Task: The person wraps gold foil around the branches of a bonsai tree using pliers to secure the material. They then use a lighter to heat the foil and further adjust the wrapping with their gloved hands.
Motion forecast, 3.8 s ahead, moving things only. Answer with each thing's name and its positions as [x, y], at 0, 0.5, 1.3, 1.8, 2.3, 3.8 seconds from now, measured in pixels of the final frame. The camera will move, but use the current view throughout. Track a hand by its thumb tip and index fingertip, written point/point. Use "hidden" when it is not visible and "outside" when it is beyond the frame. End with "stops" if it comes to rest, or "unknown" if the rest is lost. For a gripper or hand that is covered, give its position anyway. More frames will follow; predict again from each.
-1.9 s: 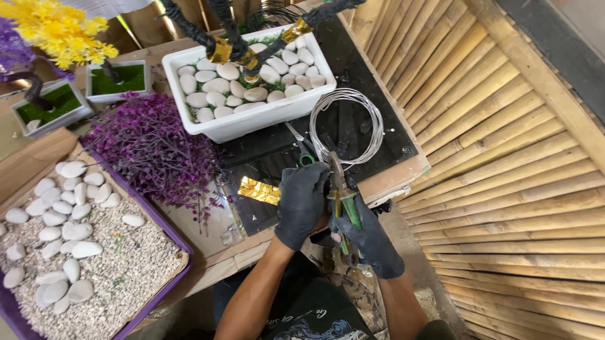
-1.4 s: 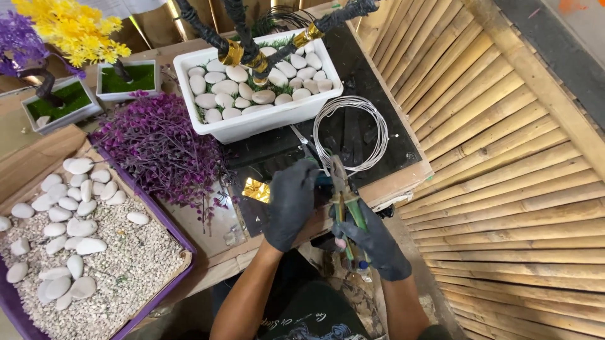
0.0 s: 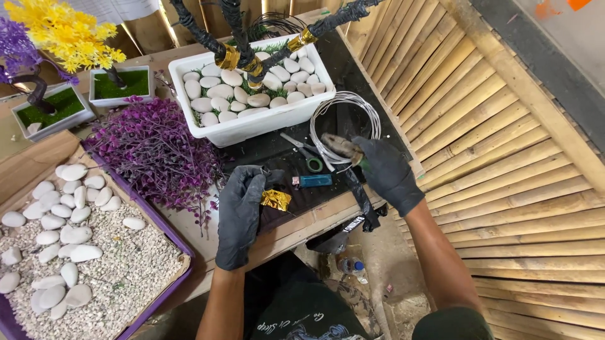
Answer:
pliers with green and yellow handles: [354, 153] [361, 128] [351, 133] stops
short piece of silver wire: [266, 172] [274, 169] [287, 165] [217, 109] [225, 62] hidden
crumpled gold foil wrap: [228, 58] [228, 58] [228, 58] [228, 58] [224, 57] [206, 41]
coil of silver wire: [345, 128] [345, 107] stops
left hand: [265, 172]/[269, 170] [267, 175]/[268, 172] [281, 164]/[277, 157] [234, 81]/[207, 71] [226, 70]/[205, 59] [194, 57]/[189, 54]
right hand: [356, 161]/[354, 139] [355, 145]/[357, 111] [292, 164]/[287, 146] [297, 105]/[283, 100] [236, 62]/[245, 24] [218, 51]/[240, 11]

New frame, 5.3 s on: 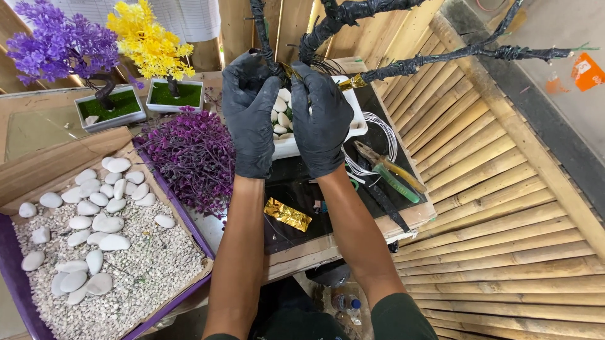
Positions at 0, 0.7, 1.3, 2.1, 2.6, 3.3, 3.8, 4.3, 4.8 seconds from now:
short piece of silver wire: hidden hidden hidden [284, 82] [275, 85] hidden hidden [288, 67] hidden
crumpled gold foil wrap: [288, 73] [287, 66] [285, 71] [280, 78] [278, 77] [276, 78] [274, 76] [275, 73] [280, 68]
left hand: [275, 79]/[254, 58] [276, 78]/[260, 62] [275, 71]/[258, 60] [277, 73]/[271, 73] [276, 85]/[272, 76] [263, 79]/[267, 73] [262, 76]/[263, 72] [269, 64]/[267, 62] [273, 74]/[276, 65]
right hand: [302, 80]/[298, 67] [294, 74]/[297, 60] [295, 82]/[295, 65] [280, 107]/[278, 85] [273, 106]/[272, 87] [275, 86]/[282, 66] [275, 81]/[280, 66] [274, 81]/[280, 67] [286, 81]/[285, 67]

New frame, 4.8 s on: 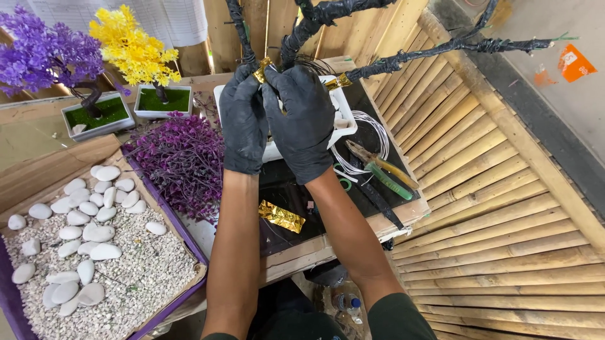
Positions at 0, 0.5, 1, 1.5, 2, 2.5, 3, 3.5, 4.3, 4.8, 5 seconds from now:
short piece of silver wire: hidden hidden hidden [270, 76] [272, 75] [274, 74] [267, 71] hidden hidden [263, 100] [262, 95]
crumpled gold foil wrap: [264, 70] [266, 73] [264, 74] [267, 77] stops
left hand: [258, 77]/[260, 67] [255, 78]/[264, 62] [255, 78]/[264, 62] [264, 67]/[269, 66] [265, 63]/[270, 64] [263, 67]/[270, 65] [260, 71]/[259, 50] [262, 60]/[265, 56] [262, 67]/[260, 62] [263, 65]/[260, 59] [261, 71]/[260, 68]
right hand: [270, 83]/[268, 69] [270, 86]/[278, 62] [271, 83]/[272, 65] [262, 97]/[287, 74] [284, 109]/[281, 87] [281, 79]/[286, 73] [273, 75]/[275, 71] [267, 85]/[269, 65] [253, 101]/[260, 90] [265, 102]/[266, 103] [258, 108]/[257, 108]

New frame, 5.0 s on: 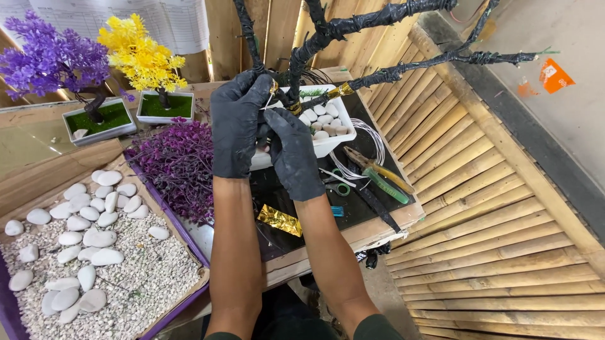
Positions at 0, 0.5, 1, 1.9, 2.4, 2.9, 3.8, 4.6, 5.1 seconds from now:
left hand: [270, 78]/[268, 76] [266, 66]/[261, 68] [274, 71]/[266, 67] [276, 74]/[267, 71] [278, 71]/[265, 67] [273, 76]/[261, 72] [272, 76]/[267, 68] stops
right hand: [264, 114]/[263, 114] [251, 95]/[255, 88] [247, 112]/[250, 101] [263, 92]/[296, 76] [264, 84]/[289, 75] [269, 78]/[292, 73] [279, 74]/[271, 61] [279, 73]/[283, 58] [276, 75]/[282, 62]

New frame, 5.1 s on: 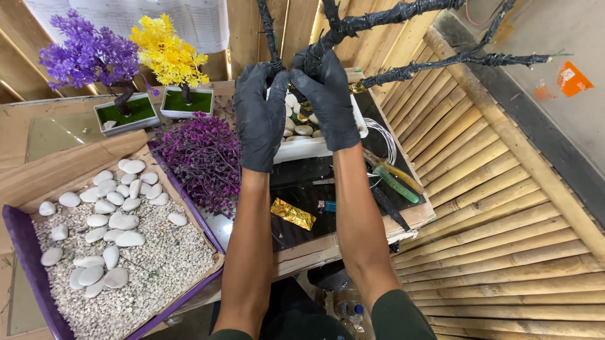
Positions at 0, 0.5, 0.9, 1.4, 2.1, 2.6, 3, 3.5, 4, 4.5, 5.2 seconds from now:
flat gold foil strip with silver back: [293, 213] [293, 213] [293, 213] [293, 213] [293, 213] [293, 213] [293, 213] [293, 213] [293, 213] [300, 216] [310, 219]
left hand: [284, 74]/[280, 67] [288, 77]/[284, 65] [287, 78]/[283, 66] [285, 78]/[280, 67] [289, 75]/[282, 71] [278, 79]/[279, 68] [276, 83]/[273, 69] [288, 83]/[282, 72] [253, 133]/[253, 123] [324, 208]/[317, 185] [306, 215]/[310, 196]
right hand: [292, 71]/[298, 59] [295, 75]/[301, 52] [300, 77]/[300, 59] [296, 78]/[299, 52] [297, 76]/[296, 53] [304, 81]/[306, 60] [312, 128]/[322, 107] [323, 186]/[325, 176] [336, 202]/[339, 195] [347, 199]/[348, 194] [363, 200]/[362, 196]

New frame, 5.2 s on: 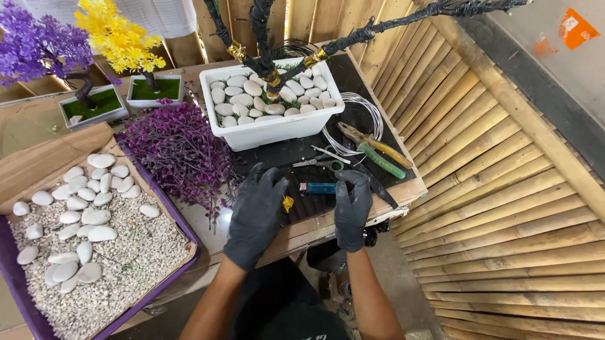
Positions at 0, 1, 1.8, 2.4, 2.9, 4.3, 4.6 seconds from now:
flat gold foil strip with silver back: [287, 203] [287, 205] [300, 207] [285, 176] [278, 149] [284, 42] [276, 187]
left hand: [285, 199]/[286, 179] [288, 201]/[291, 190] [294, 210]/[289, 195] [272, 172]/[270, 165] [266, 144]/[266, 130] [259, 8]/outside [253, 6]/outside
right hand: [341, 179]/[340, 175] [290, 192]/[293, 186] [314, 193]/[314, 191] [301, 161]/[303, 155] [308, 139]/[309, 134] [320, 48]/[316, 43] [304, 174]/[296, 175]

